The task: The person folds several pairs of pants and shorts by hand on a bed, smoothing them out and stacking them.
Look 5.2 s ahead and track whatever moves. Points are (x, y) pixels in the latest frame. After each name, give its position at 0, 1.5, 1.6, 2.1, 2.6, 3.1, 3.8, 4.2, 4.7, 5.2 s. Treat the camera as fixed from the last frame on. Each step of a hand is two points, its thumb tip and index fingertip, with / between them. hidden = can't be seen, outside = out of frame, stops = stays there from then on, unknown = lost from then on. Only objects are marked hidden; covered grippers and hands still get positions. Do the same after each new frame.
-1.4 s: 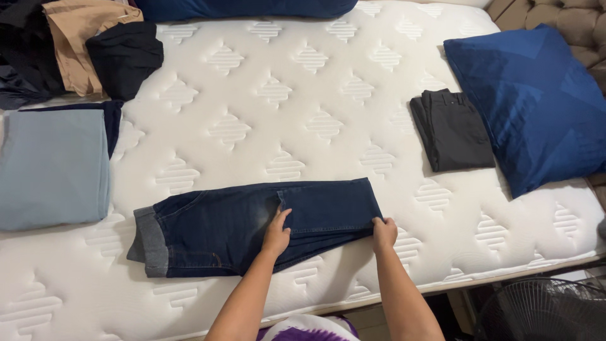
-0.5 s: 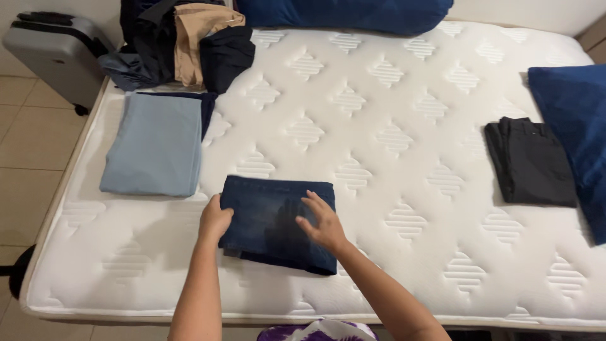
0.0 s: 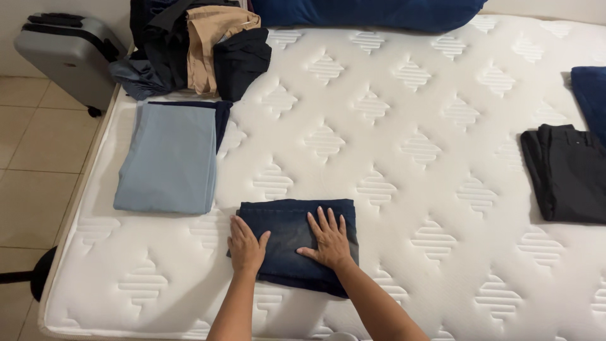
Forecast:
dark blue jeans: (295, 244) (333, 245) (331, 248) (360, 269) (428, 274) (497, 272) outside (605, 174) outside (601, 184)
left hand: (269, 231)/(236, 216) (312, 244)/(279, 227) (308, 246)/(283, 236) (329, 256)/(319, 246) (388, 261)/(375, 254) (449, 262)/(441, 247) outside (533, 196)/(515, 187) (548, 204)/(521, 185) (526, 242)/(513, 215)
right hand: (295, 253)/(309, 213) (350, 239)/(371, 234) (348, 241)/(367, 241) (377, 258)/(386, 257) (438, 268)/(442, 266) (504, 273)/(506, 273) outside (570, 202)/(587, 183) (567, 198)/(588, 183) (550, 230)/(564, 220)

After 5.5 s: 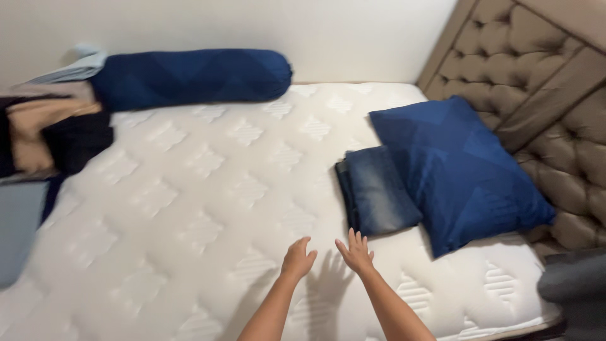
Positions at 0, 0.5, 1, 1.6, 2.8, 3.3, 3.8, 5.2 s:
light blue pants: (17, 227) (17, 227) (17, 227) (17, 227) (5, 226) outside (1, 275) (185, 273)
left hand: (315, 251)/(308, 238) (193, 314)/(186, 299) outside (20, 325)/(13, 318) (13, 279)/(20, 274) outside/(1, 270) (13, 269)/(15, 241) (57, 297)/(38, 277)
right hand: (335, 241)/(352, 228) (228, 287)/(240, 258) (135, 319)/(144, 277) (71, 281)/(73, 244) (42, 267)/(28, 248) (18, 271)/(26, 257) (82, 254)/(84, 259) (221, 280)/(250, 281)

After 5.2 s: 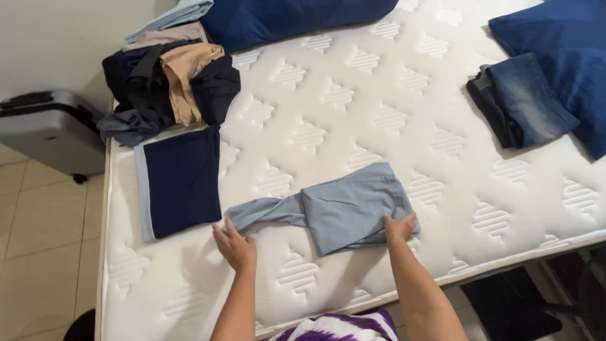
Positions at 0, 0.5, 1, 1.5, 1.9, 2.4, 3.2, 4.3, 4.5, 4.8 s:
light blue pants: (348, 208) (331, 217) (310, 222) (314, 226) (314, 216) (358, 209) (369, 205) (403, 173) (390, 193) (388, 189)
left hand: (247, 236)/(228, 219) (241, 212)/(244, 215) (210, 208)/(239, 200) (250, 223)/(223, 219) (314, 210)/(296, 197) (381, 218)/(370, 202) (329, 193)/(328, 186) (326, 216)/(329, 215) (322, 237)/(327, 233) (318, 236)/(325, 231)
right hand: (383, 214)/(413, 213) (389, 179)/(391, 173) (282, 236)/(282, 219) (344, 239)/(340, 225) (389, 189)/(384, 179) (496, 197)/(510, 200) (449, 172)/(438, 158) (494, 181)/(487, 175) (467, 200)/(462, 197) (404, 212)/(397, 202)

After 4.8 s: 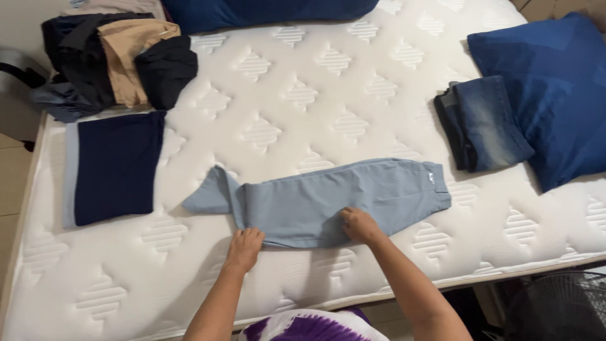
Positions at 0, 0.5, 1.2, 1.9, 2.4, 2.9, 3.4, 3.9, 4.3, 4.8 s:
light blue pants: (322, 205) (323, 206) (317, 211) (313, 212) (309, 212) (300, 217) (297, 218) (304, 217) (305, 219) (299, 222)
left hand: (252, 244)/(260, 239) (239, 232)/(251, 225) (225, 249)/(232, 248) (196, 219)/(179, 209) (185, 217)/(189, 210) (161, 240)/(155, 230) (157, 244)/(150, 242) (258, 235)/(249, 214) (255, 234)/(245, 215) (299, 235)/(291, 215)
right hand: (345, 226)/(341, 215) (301, 244)/(299, 220) (299, 244)/(298, 223) (300, 249)/(297, 218) (301, 251)/(299, 220) (300, 251)/(298, 220) (295, 255)/(295, 220) (269, 243)/(273, 220) (354, 207)/(374, 194) (331, 227)/(337, 202)

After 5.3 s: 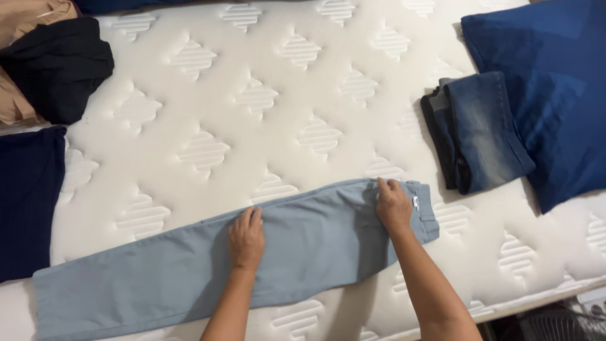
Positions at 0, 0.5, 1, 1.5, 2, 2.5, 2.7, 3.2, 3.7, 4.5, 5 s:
light blue pants: (251, 258) (257, 256) (259, 260) (249, 250) (248, 243) (244, 244) (248, 243) (284, 244) (302, 233) (311, 235) (308, 234)
left hand: (262, 222)/(259, 209) (270, 213)/(267, 209) (313, 250)/(297, 217) (290, 254)/(277, 228) (261, 273)/(249, 244) (122, 281)/(76, 320) (83, 284)/(93, 283) (242, 268)/(231, 244) (266, 298)/(253, 255) (243, 280)/(227, 253) (304, 281)/(307, 254)
right hand: (381, 191)/(379, 181) (384, 185)/(385, 180) (359, 226)/(378, 199) (403, 228)/(432, 239) (345, 232)/(370, 218) (281, 267)/(292, 238) (285, 266)/(294, 240) (301, 254)/(304, 245) (292, 239)/(300, 238) (290, 262)/(304, 231) (394, 240)/(417, 252)

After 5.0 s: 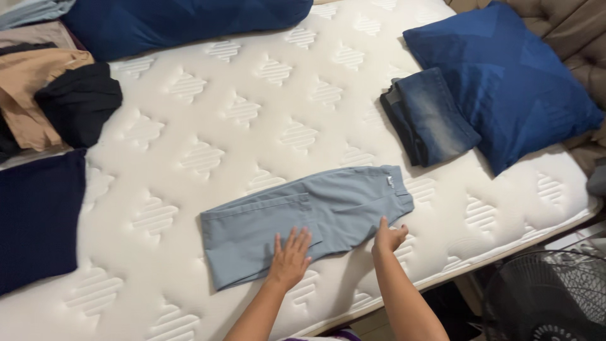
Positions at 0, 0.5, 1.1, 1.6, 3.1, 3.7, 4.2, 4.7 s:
light blue pants: (308, 220) (309, 216) (253, 232) (258, 230) (270, 231) (273, 234) (269, 246) (254, 239)
left hand: (309, 258)/(308, 233) (313, 247)/(310, 238) (217, 246)/(211, 238) (217, 243)/(185, 225) (233, 246)/(211, 247) (232, 249)/(225, 240) (222, 242)/(215, 231) (226, 243)/(199, 250)
right hand: (384, 215)/(406, 224) (384, 205)/(392, 197) (251, 273)/(247, 243) (279, 252)/(297, 220) (295, 191)/(286, 179) (299, 199)/(300, 186) (290, 217)/(292, 207) (285, 225)/(291, 220)

